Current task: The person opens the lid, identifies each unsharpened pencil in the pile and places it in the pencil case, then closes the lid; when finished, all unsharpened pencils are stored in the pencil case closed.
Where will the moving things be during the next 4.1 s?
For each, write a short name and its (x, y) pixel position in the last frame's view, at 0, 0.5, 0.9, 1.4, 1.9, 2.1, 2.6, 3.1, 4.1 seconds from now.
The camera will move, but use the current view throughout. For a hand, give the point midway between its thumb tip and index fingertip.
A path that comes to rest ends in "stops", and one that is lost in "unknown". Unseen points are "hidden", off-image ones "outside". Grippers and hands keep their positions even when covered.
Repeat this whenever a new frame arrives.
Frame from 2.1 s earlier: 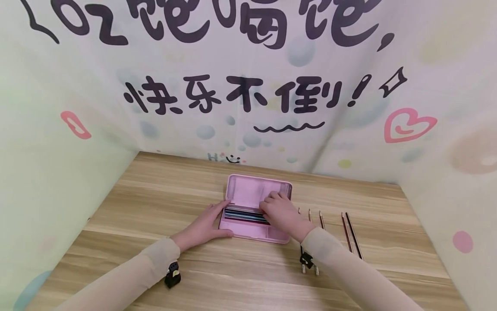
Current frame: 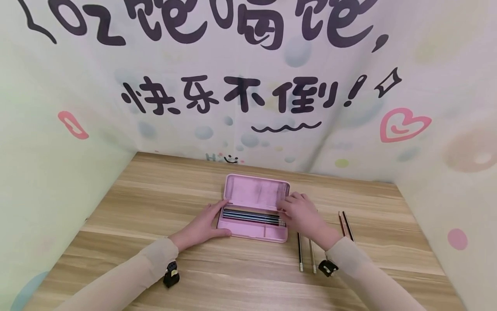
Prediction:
dark unsharpened pencil: (350, 232) (350, 232) (350, 232) (350, 232) (350, 232) (356, 242) (356, 241) (356, 241) (359, 236)
right hand: (278, 213) (302, 217) (324, 221) (343, 230) (352, 245) (352, 247) (353, 248) (355, 250) (359, 244)

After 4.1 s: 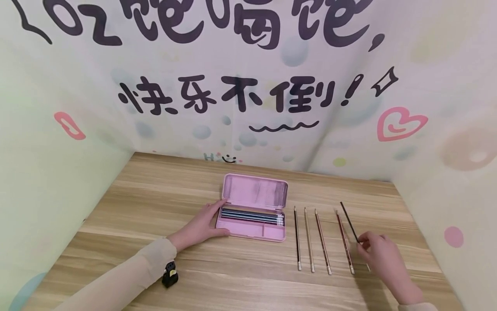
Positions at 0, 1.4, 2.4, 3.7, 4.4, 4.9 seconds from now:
dark unsharpened pencil: (355, 235) (316, 210) (269, 207) (249, 213) stops
right hand: (357, 243) (325, 223) (283, 214) (261, 217) (268, 203) (282, 180)

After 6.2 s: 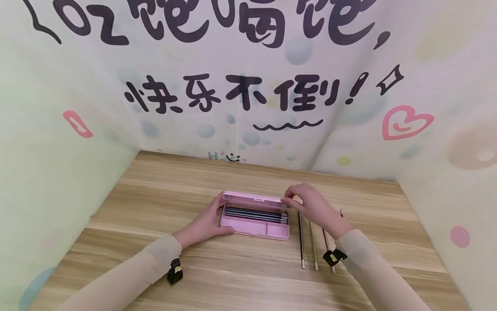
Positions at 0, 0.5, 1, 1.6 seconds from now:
right hand: (282, 202) (280, 221) (275, 230) (276, 222)

